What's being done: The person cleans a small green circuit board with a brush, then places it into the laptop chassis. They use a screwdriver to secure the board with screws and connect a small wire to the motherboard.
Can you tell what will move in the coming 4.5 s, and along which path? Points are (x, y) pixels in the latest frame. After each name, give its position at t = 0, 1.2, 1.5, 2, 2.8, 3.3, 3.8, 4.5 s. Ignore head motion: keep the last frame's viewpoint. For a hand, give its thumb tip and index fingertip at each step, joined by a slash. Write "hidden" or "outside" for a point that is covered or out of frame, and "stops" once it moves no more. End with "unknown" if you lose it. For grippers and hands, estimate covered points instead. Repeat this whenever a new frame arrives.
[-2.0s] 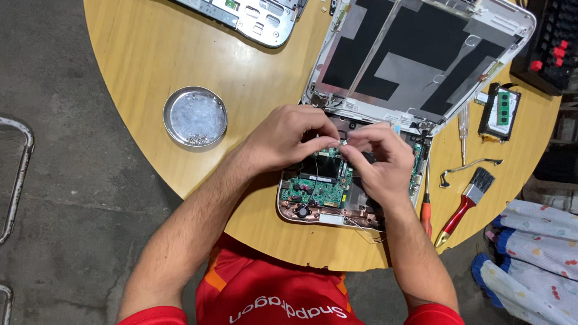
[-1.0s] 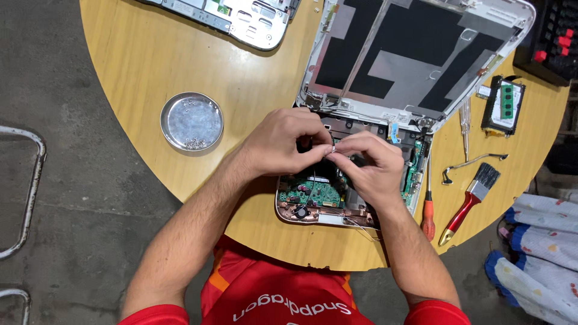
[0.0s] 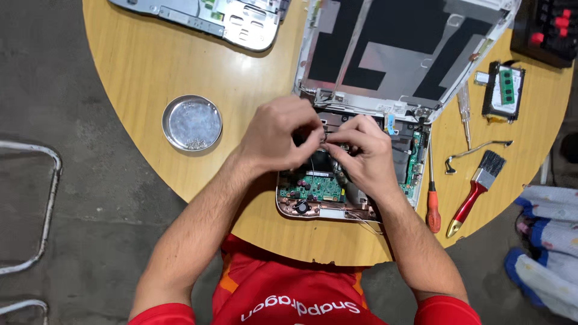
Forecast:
thin wire with small connector: (323, 143) (309, 143) (306, 146) (321, 134) (333, 124) (332, 124) (334, 124) (328, 129)
left hand: (323, 132)/(316, 133) (299, 62)/(293, 53) (308, 74)/(309, 72) (322, 100)/(316, 98) (329, 127)/(323, 119) (330, 123)/(321, 120) (327, 119)/(321, 120) (325, 122)/(327, 108)
right hand: (326, 141)/(326, 139) (316, 143)/(315, 144) (313, 156)/(308, 141) (323, 137)/(322, 133) (333, 127)/(336, 125) stops

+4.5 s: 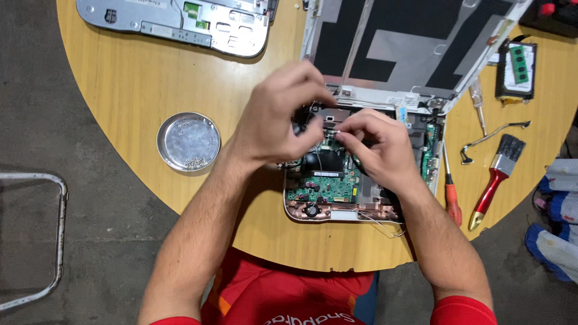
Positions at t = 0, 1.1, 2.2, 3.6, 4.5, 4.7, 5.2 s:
thin wire with small connector: (333, 133) (320, 141) stops
left hand: (330, 128)/(331, 113) (303, 59)/(313, 63) (307, 61)/(314, 72) stops
right hand: (338, 133)/(339, 128) (322, 139)/(327, 138) (330, 137)/(328, 140) (326, 141)/(328, 138) stops

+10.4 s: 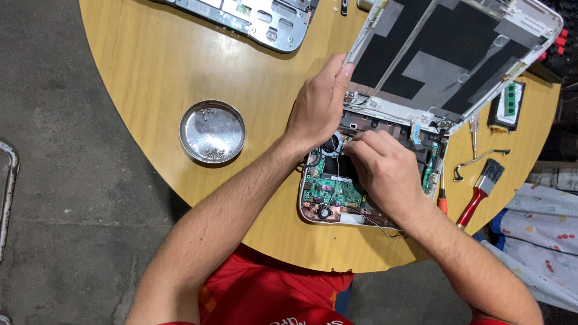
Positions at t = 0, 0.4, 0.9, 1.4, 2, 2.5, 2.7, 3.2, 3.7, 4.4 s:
thin wire with small connector: (343, 147) (344, 147) (343, 146) (343, 146) (346, 146) (356, 152) (356, 154) (360, 154) (356, 151) (356, 151)
left hand: (348, 68)/(353, 72) (347, 66)/(348, 76) (347, 68)/(352, 74) (348, 68)/(352, 74) (347, 68)/(349, 79) (360, 159)/(361, 134) (341, 150)/(338, 143) (356, 153)/(354, 149) (352, 147)/(350, 144) (353, 146)/(351, 146)
right hand: (348, 148)/(348, 148) (348, 148)/(348, 147) (349, 149)/(349, 146) (350, 149)/(349, 145) (350, 150)/(349, 146) (357, 156)/(361, 145) (365, 156)/(366, 150) (367, 155)/(367, 152) (362, 152)/(363, 154) (370, 153)/(363, 156)

